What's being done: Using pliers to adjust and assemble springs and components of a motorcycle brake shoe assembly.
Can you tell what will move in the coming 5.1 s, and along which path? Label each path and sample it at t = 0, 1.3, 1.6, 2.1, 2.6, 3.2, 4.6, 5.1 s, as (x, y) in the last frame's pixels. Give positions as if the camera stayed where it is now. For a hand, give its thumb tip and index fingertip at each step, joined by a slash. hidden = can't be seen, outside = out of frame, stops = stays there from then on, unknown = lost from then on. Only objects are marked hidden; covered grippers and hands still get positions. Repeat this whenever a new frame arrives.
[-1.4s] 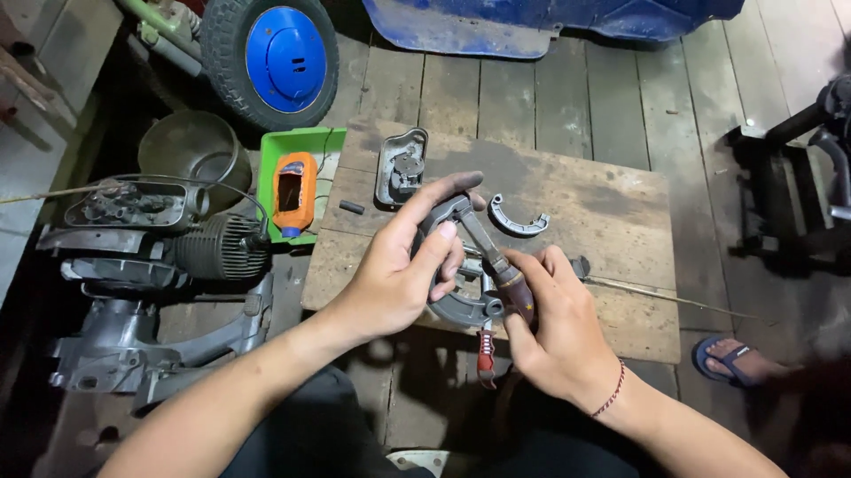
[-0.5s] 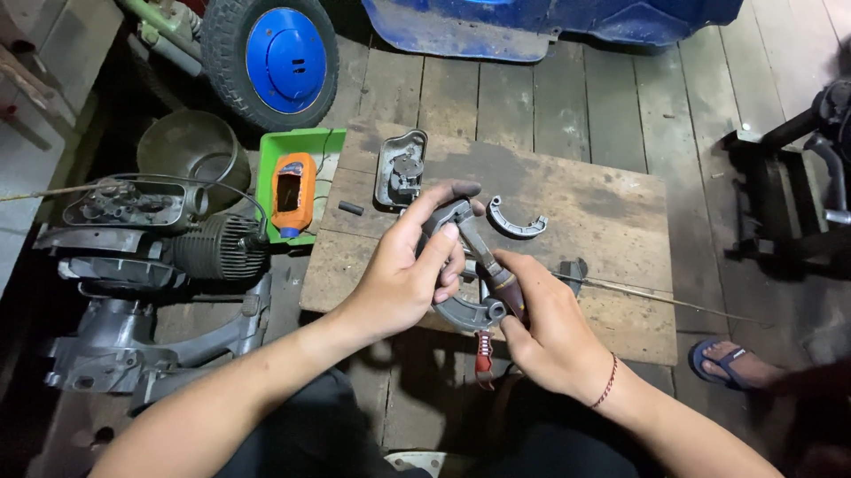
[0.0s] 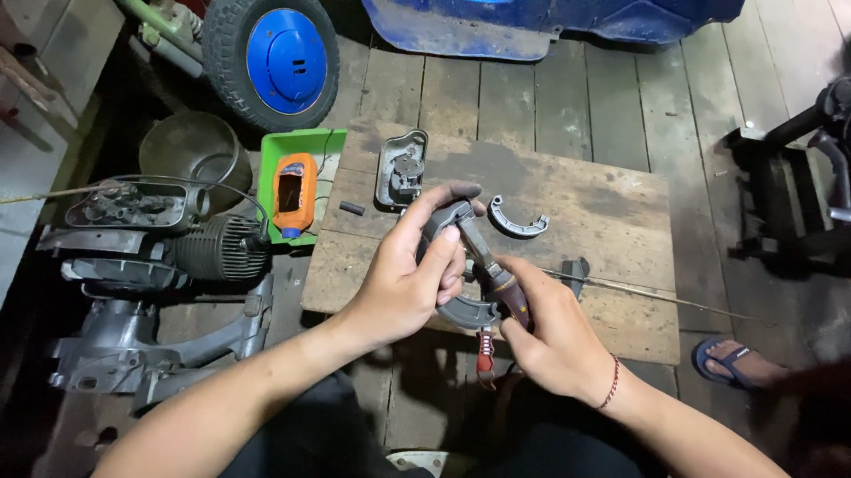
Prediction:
pliers with maroon and yellow handles: (497, 275) (513, 243) (565, 221) (541, 247) (518, 264) (499, 270) (491, 275) (492, 274)
large grey curved brake shoe: (432, 281) (415, 289) (414, 284) (412, 278) (405, 282) (413, 294) (424, 285) (423, 285)
left hand: (458, 231)/(477, 195) (442, 214)/(460, 184) (435, 205)/(457, 177) (432, 203)/(446, 174) (428, 207)/(446, 176) (437, 218)/(456, 190) (448, 222)/(463, 199) (446, 223)/(463, 201)
right hand: (509, 324)/(492, 261) (538, 319)/(491, 246) (591, 310)/(554, 219) (541, 284)/(511, 212) (510, 297)/(507, 241) (519, 319)/(486, 244) (513, 325)/(484, 244) (511, 325)/(486, 241)

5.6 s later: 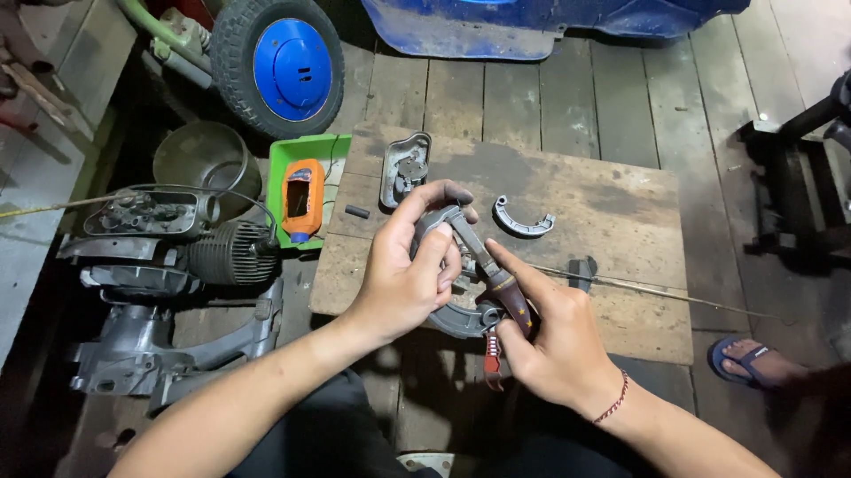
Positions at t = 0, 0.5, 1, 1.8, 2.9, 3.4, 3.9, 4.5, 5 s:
pliers with maroon and yellow handles: (495, 272) (496, 273) (494, 272) (497, 278) (501, 275) (509, 278) (515, 280) (519, 283) (514, 293)
large grey curved brake shoe: (428, 287) (426, 286) (426, 286) (432, 291) (428, 278) (433, 280) (437, 272) (437, 272) (430, 281)
left hand: (452, 227)/(464, 200) (449, 227)/(462, 201) (450, 230)/(460, 203) (453, 239)/(468, 210) (453, 238)/(453, 211) (458, 246)/(454, 220) (505, 276)/(487, 240) (502, 277)/(484, 240) (503, 283)/(482, 255)
right hand: (512, 323)/(488, 245) (518, 321)/(487, 253) (517, 320)/(484, 252) (505, 329)/(486, 292) (507, 318)/(494, 290) (513, 318)/(490, 264) (524, 311)/(510, 253) (510, 301)/(524, 240) (528, 323)/(510, 256)

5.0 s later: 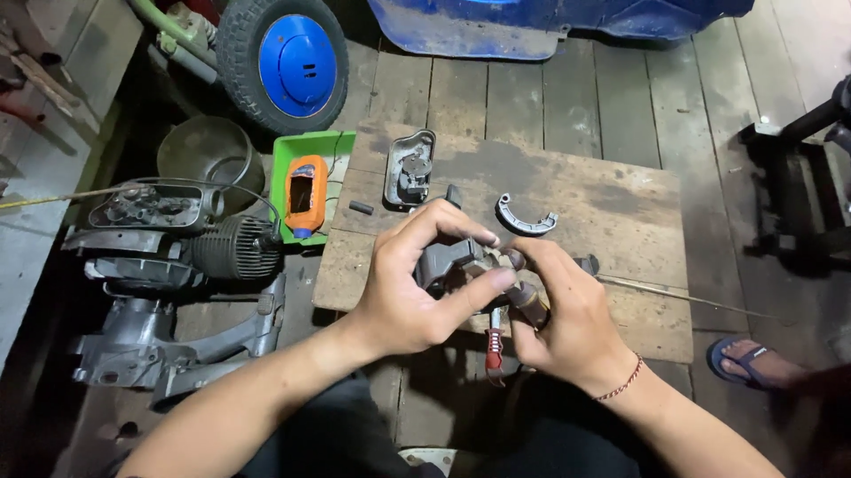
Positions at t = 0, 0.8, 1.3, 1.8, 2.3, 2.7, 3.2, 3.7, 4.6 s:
pliers with maroon and yellow handles: (516, 285) (508, 275) (506, 269) (498, 278) (498, 280) (501, 276) (513, 270) (549, 252) (574, 259)
large grey curved brake shoe: (435, 270) (433, 268) (438, 275) (443, 282) (445, 284) (445, 282) (453, 267) (464, 259) (481, 226)
left hand: (507, 272)/(487, 245) (472, 231)/(457, 209) (463, 214)/(486, 207) (457, 206)/(478, 227) (457, 211)/(475, 228) (443, 207)/(469, 219) (458, 232)/(484, 206) (490, 284)/(487, 236) (480, 289)/(493, 263)
right hand: (530, 315)/(513, 249) (530, 314)/(503, 250) (530, 313)/(502, 253) (524, 319)/(495, 251) (522, 316)/(493, 261) (520, 306)/(497, 263) (520, 286)/(502, 249) (544, 300)/(570, 209) (601, 226)/(611, 201)

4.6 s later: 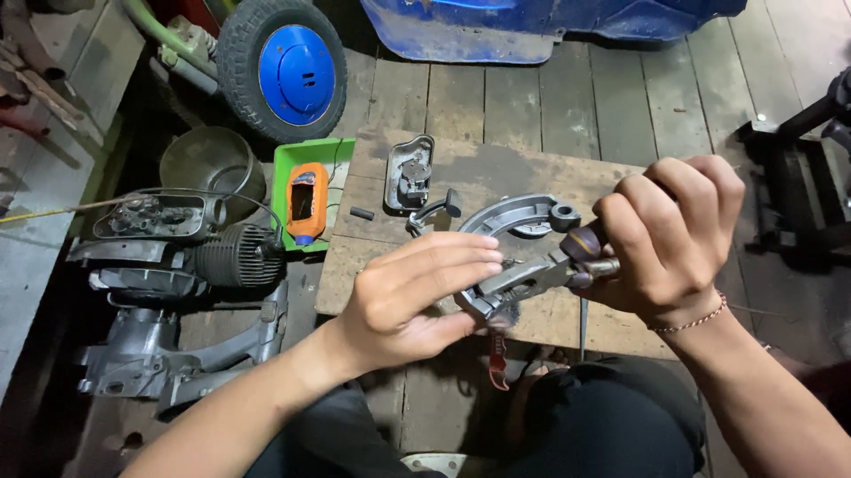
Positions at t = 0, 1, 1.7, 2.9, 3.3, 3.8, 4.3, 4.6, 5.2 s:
pliers with maroon and yellow handles: (574, 263) (586, 250) (618, 279) (522, 349) (573, 326) (623, 313) (696, 264) (568, 322) (584, 304)
large grey curved brake shoe: (481, 232) (455, 268) (459, 267) (407, 215) (408, 219) (454, 277) (453, 293) (446, 307) (454, 315)
left hand: (482, 294)/(494, 268) (483, 287)/(481, 244) (485, 278)/(468, 254) (451, 270)/(460, 249) (445, 265)/(460, 244) (473, 263)/(450, 246) (481, 282)/(450, 263) (477, 286)/(450, 269) (485, 289)/(445, 281)
right hand: (600, 230)/(609, 204) (579, 270)/(611, 195) (574, 307)/(570, 290) (535, 436)/(492, 392) (554, 412)/(511, 353) (598, 410)/(548, 327) (635, 345)/(657, 270) (568, 391)/(578, 387) (612, 385)/(605, 352)

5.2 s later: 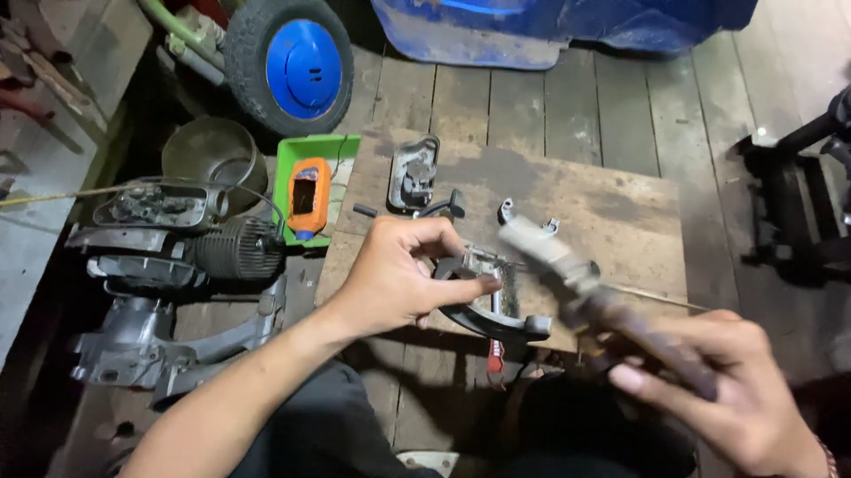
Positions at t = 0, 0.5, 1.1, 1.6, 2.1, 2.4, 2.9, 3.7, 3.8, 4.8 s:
pliers with maroon and yellow handles: (592, 303) (661, 270) (659, 242) (659, 274) (650, 312) (670, 301) (616, 272) (591, 268) (585, 270) (616, 283)
large grey curved brake shoe: (465, 308) (461, 294) (474, 249) (475, 216) (488, 211) (506, 249) (472, 219) (451, 220) (444, 220) (463, 245)
left hand: (496, 284)/(458, 275) (490, 264)/(441, 259) (489, 285)/(489, 255) (483, 296)/(497, 255) (477, 279)/(505, 253) (484, 275)/(506, 251) (473, 261)/(494, 245) (468, 252)/(486, 245) (463, 245)/(479, 242) (498, 293)/(517, 273)
right hand: (618, 382)/(612, 350) (670, 348)/(633, 332) (665, 313)/(629, 237) (655, 342)/(646, 272) (625, 347)/(588, 305) (677, 333)/(695, 234) (670, 298)/(655, 208) (651, 266)/(661, 202) (622, 291)/(650, 211) (619, 323)/(670, 235)

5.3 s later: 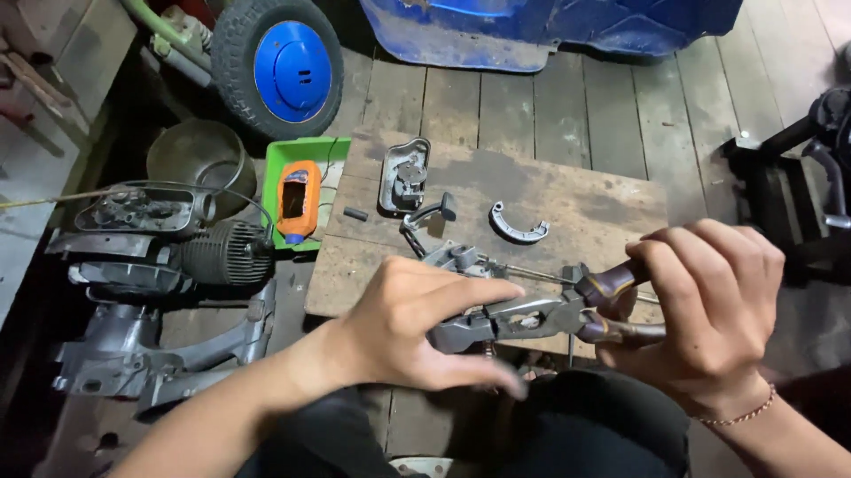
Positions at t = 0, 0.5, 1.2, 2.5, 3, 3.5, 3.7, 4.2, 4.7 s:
pliers with maroon and yellow handles: (589, 311) (579, 318) (574, 300) (589, 300) (607, 306) (677, 288) (651, 268) (620, 283) (593, 404)
large grey curved brake shoe: (452, 312) (439, 321) (438, 313) (429, 299) (428, 279) (427, 304) (435, 303) (414, 259) (421, 280)
left hand: (517, 374)/(510, 291) (510, 357)/(525, 291) (505, 341)/(520, 279) (507, 342)/(480, 299) (516, 343)/(484, 299) (497, 327)/(461, 267) (479, 310)/(448, 273) (480, 330)/(452, 303) (447, 364)/(458, 339)
right hand: (590, 341)/(638, 250) (559, 339)/(624, 236) (574, 301)/(619, 245) (628, 276)/(643, 218) (653, 256)/(678, 212) (653, 323)/(640, 258) (612, 307)/(617, 332) (594, 323)/(618, 370) (616, 453)/(562, 390)

